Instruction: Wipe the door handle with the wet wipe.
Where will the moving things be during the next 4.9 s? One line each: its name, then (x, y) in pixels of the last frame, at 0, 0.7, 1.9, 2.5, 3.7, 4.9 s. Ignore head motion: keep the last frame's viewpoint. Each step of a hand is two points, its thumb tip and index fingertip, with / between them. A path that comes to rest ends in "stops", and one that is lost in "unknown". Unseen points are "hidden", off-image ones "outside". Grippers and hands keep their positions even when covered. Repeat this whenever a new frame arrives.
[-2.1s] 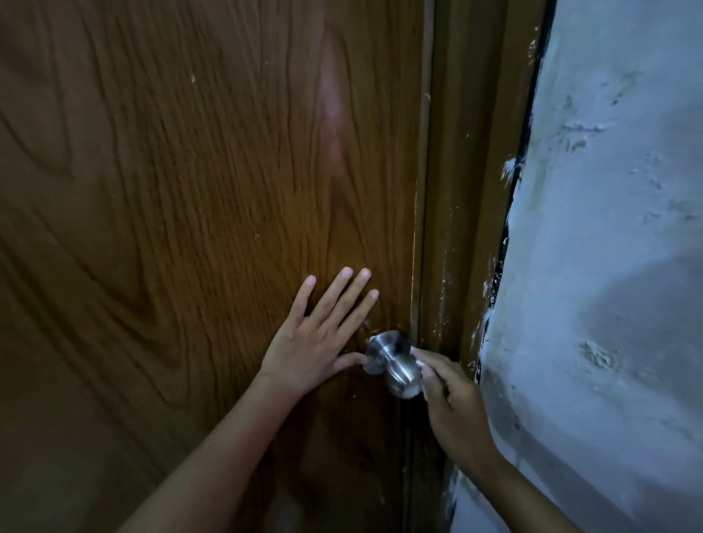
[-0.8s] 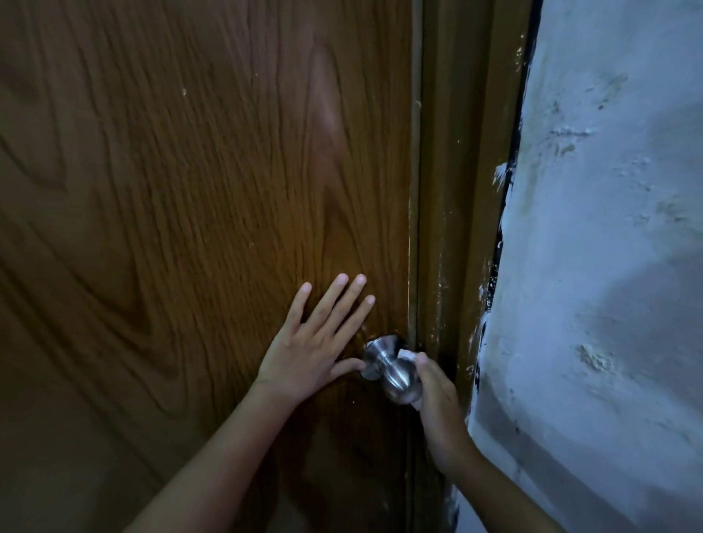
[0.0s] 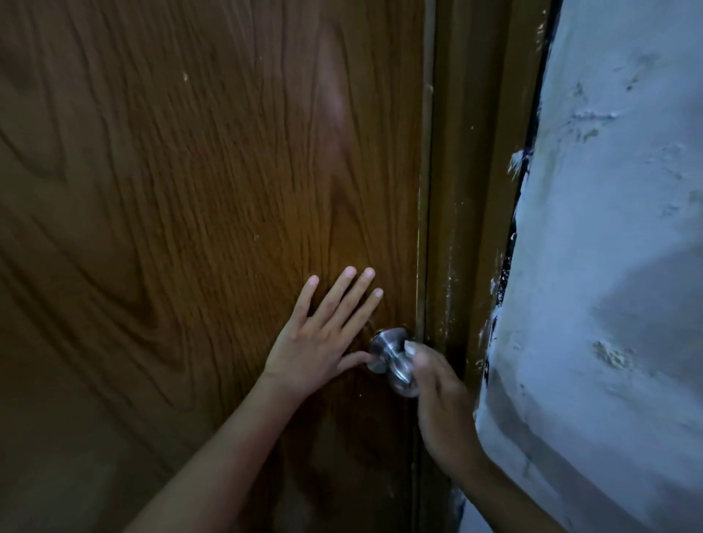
white wet wipe: (410, 349) (405, 355) (424, 395) (423, 397) (416, 394) (418, 346)
right hand: (416, 352)/(395, 342) (388, 350)/(387, 351) (425, 389)/(424, 384) (427, 388)/(427, 395) (421, 384)/(421, 382) (406, 346)/(412, 356)

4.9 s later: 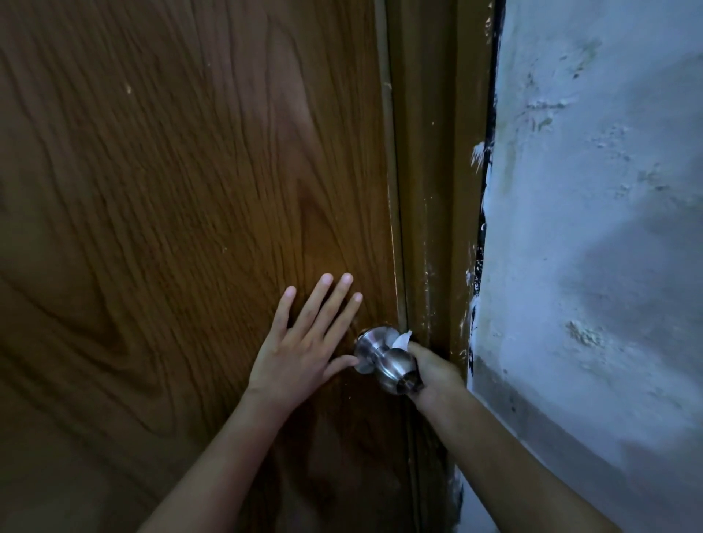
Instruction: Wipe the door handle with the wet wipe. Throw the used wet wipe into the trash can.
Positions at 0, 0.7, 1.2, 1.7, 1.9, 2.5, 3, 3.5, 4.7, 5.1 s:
white wet wipe: (402, 343) (400, 337) (353, 368) (348, 359) (352, 367) (352, 370) (382, 333) (405, 327) outside outside
left hand: (356, 351)/(353, 285) (356, 351)/(352, 285) (345, 360)/(347, 291) (343, 361)/(345, 292) (344, 362)/(344, 294) (344, 361)/(344, 294) (346, 364)/(346, 294) (332, 379)/(341, 337) outside outside
right hand: (390, 344)/(397, 354) (392, 330)/(398, 337) (350, 365)/(353, 362) (358, 358)/(359, 362) (361, 365)/(365, 368) (354, 349)/(350, 345) (396, 320)/(389, 320) (410, 324)/(400, 303) outside outside

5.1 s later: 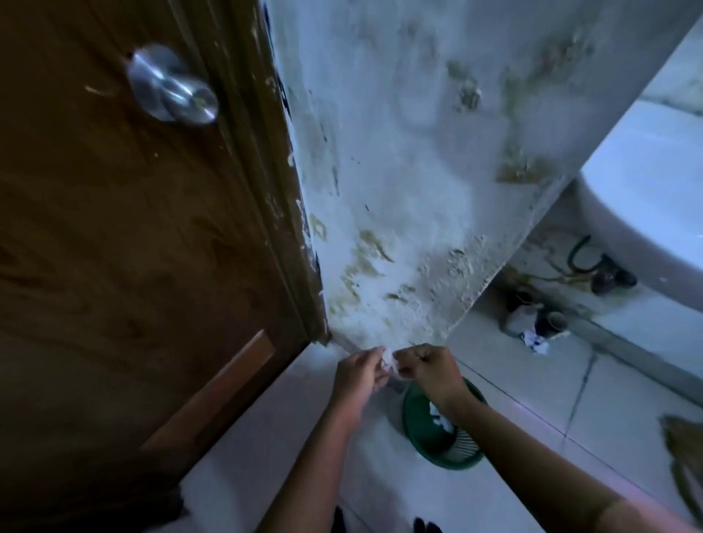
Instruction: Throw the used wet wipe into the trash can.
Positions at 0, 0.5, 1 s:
white wet wipe: (389, 360) (435, 422) (431, 428)
left hand: (383, 352)/(389, 354) (431, 423)/(430, 416) (427, 428)/(431, 425)
right hand: (397, 355)/(395, 369) (440, 425)/(435, 423) (441, 433)/(427, 427)

